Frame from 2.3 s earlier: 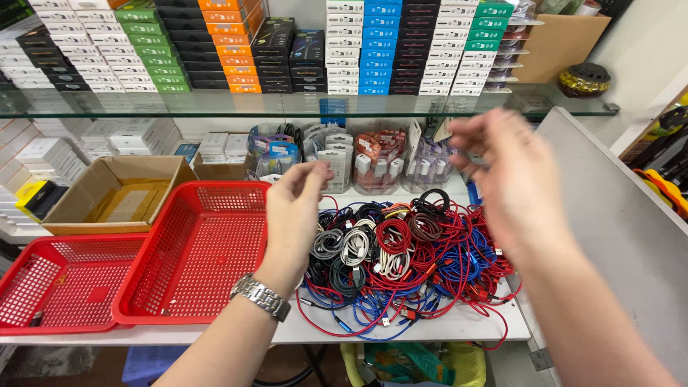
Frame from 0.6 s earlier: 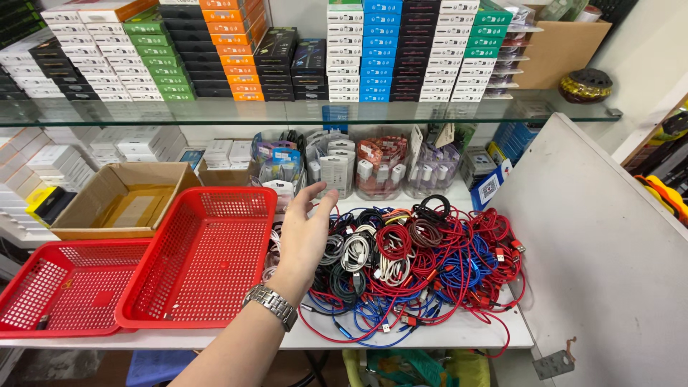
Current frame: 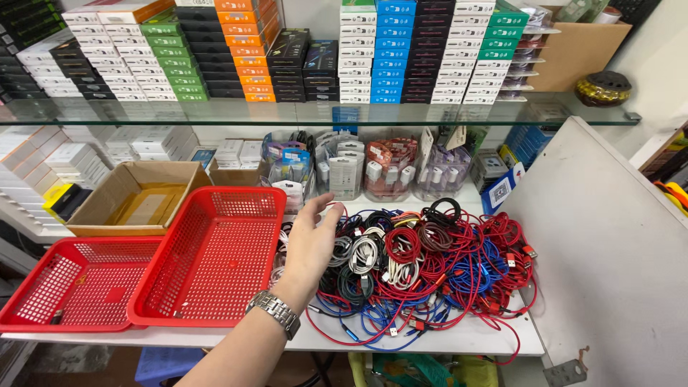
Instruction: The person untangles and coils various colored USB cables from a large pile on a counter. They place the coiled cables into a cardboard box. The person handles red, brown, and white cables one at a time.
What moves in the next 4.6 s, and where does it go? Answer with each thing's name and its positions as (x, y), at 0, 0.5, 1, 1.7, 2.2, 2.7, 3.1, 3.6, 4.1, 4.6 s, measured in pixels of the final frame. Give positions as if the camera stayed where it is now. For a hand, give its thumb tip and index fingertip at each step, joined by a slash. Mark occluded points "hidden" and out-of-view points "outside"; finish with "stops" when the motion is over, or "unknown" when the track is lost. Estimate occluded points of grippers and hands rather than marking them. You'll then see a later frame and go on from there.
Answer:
red USB cable: (403, 244) (403, 244) (403, 244) (403, 244) (403, 244) (403, 244) (411, 241) (385, 202) (386, 206) (363, 198)
left hand: (339, 206)/(331, 195) (337, 202)/(328, 193) (330, 204)/(322, 193) (356, 204)/(348, 193) (367, 208)/(368, 197) (393, 193)/(388, 182) (398, 215)/(395, 214) (344, 197)/(351, 201) (384, 205)/(382, 207) (339, 188)/(348, 188)

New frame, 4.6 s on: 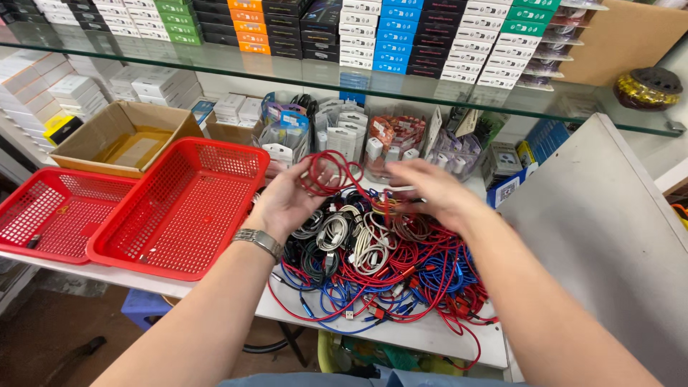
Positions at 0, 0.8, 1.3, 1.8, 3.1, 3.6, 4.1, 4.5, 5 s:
red USB cable: (333, 174) (381, 161) (383, 158) (360, 141) (365, 167) (377, 181) (363, 188) (358, 166) (374, 155)
left hand: (306, 159)/(316, 161) (354, 166)/(364, 175) (372, 157)/(386, 154) (283, 160)/(299, 167) (268, 149)/(277, 159) (319, 162)/(325, 155) (363, 166)/(371, 160) (308, 141)/(312, 147) (325, 143)/(328, 144)
right hand: (397, 169)/(396, 170) (426, 175)/(417, 154) (413, 152)/(401, 153) (445, 170)/(433, 181) (481, 171)/(475, 175) (407, 173)/(396, 177) (376, 175)/(371, 183) (418, 177)/(416, 189) (410, 168)/(404, 179)

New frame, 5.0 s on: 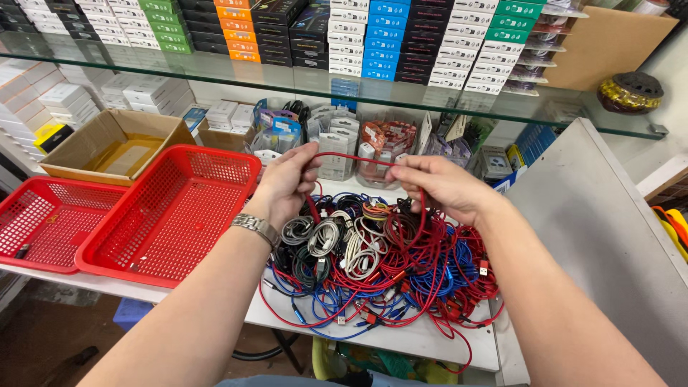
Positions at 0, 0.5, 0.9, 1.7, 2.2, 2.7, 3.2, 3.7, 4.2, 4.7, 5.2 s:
red USB cable: (360, 159) (364, 143) (373, 138) (300, 155) (267, 137) (228, 155) (235, 122) (258, 157) (199, 116) (181, 159) (135, 132)
left hand: (311, 147)/(314, 148) (316, 157)/(328, 141) (323, 180)/(331, 163) (283, 153)/(294, 168) (228, 142)/(237, 159) (234, 131)/(248, 129) (187, 99)/(185, 92) (235, 174)/(223, 166) (163, 144)/(170, 165) (162, 137)/(158, 145) (99, 99)/(108, 95)
right hand: (395, 172)/(389, 183) (408, 155)/(397, 163) (423, 145)/(410, 150) (335, 153)/(332, 121) (322, 134)/(328, 143) (243, 199)/(242, 200) (288, 150)/(287, 153) (292, 139)/(283, 143) (320, 134)/(313, 137) (215, 139)/(226, 96) (163, 188)/(171, 188)

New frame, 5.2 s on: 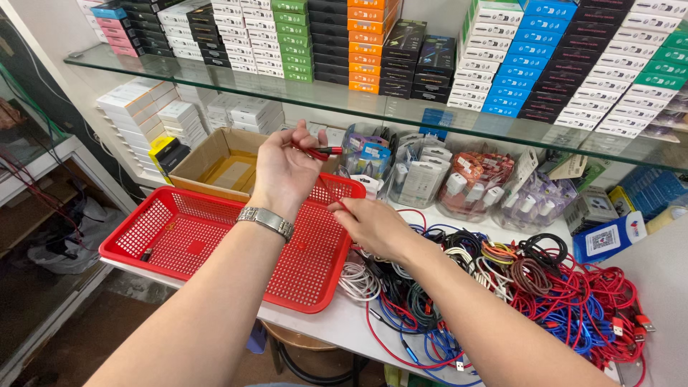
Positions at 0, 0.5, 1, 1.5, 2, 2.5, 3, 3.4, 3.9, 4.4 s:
red USB cable: (320, 161) (360, 208) (333, 201) (372, 192) (364, 187) (380, 218) (388, 208) (399, 195) (377, 193) (355, 194)
left hand: (294, 130)/(305, 126) (361, 195)/(360, 222) (327, 148)/(325, 150) (364, 180)/(364, 200) (366, 166)/(365, 173) (386, 193)/(385, 199) (379, 202)/(382, 205) (388, 187)/(397, 186) (372, 185)/(376, 181) (345, 183)/(354, 180)
right hand: (339, 216)/(337, 215) (387, 184)/(384, 189) (363, 244)/(340, 247) (432, 168)/(429, 161) (372, 209)/(359, 216) (403, 191)/(390, 191) (422, 189)/(414, 186) (404, 201)/(403, 193) (394, 178)/(375, 189) (365, 175)/(361, 188)

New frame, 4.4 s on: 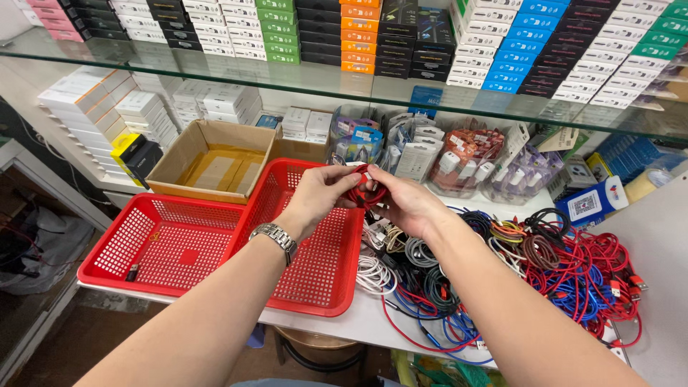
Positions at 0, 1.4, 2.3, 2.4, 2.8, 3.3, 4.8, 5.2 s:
red USB cable: (368, 188) (388, 158) (407, 173) (404, 181) (418, 185) (417, 189) (194, 163) (179, 143)
left hand: (359, 179)/(366, 173) (365, 159)/(369, 157) (383, 171)/(371, 174) (382, 169)/(378, 178) (389, 173)/(396, 171) (388, 176)/(394, 179) (216, 163)/(218, 166) (156, 151)/(162, 150)
right hand: (375, 167)/(372, 181) (413, 181)/(402, 177) (399, 178)/(397, 174) (403, 181)/(407, 169) (412, 187)/(404, 163) (409, 192)/(401, 166) (215, 171)/(213, 163) (203, 151)/(205, 146)

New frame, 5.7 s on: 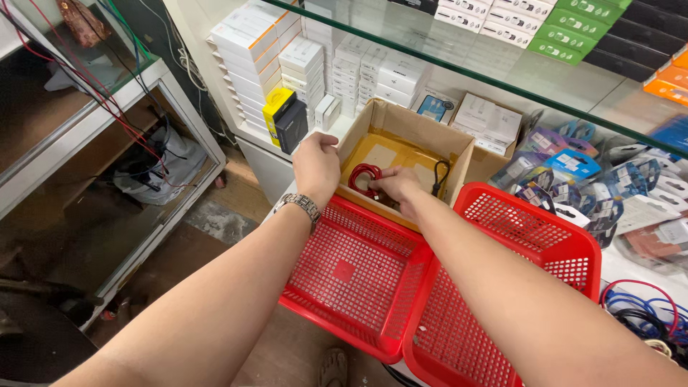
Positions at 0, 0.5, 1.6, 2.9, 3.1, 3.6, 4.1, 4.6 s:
red USB cable: (365, 180) (346, 181) (390, 214) hidden hidden hidden hidden hidden
left hand: (326, 147)/(333, 142) (324, 150)/(330, 148) (586, 248)/(584, 243) outside outside outside outside outside
right hand: (372, 186)/(375, 180) (354, 191)/(355, 183) (610, 253)/(591, 241) outside outside outside outside outside

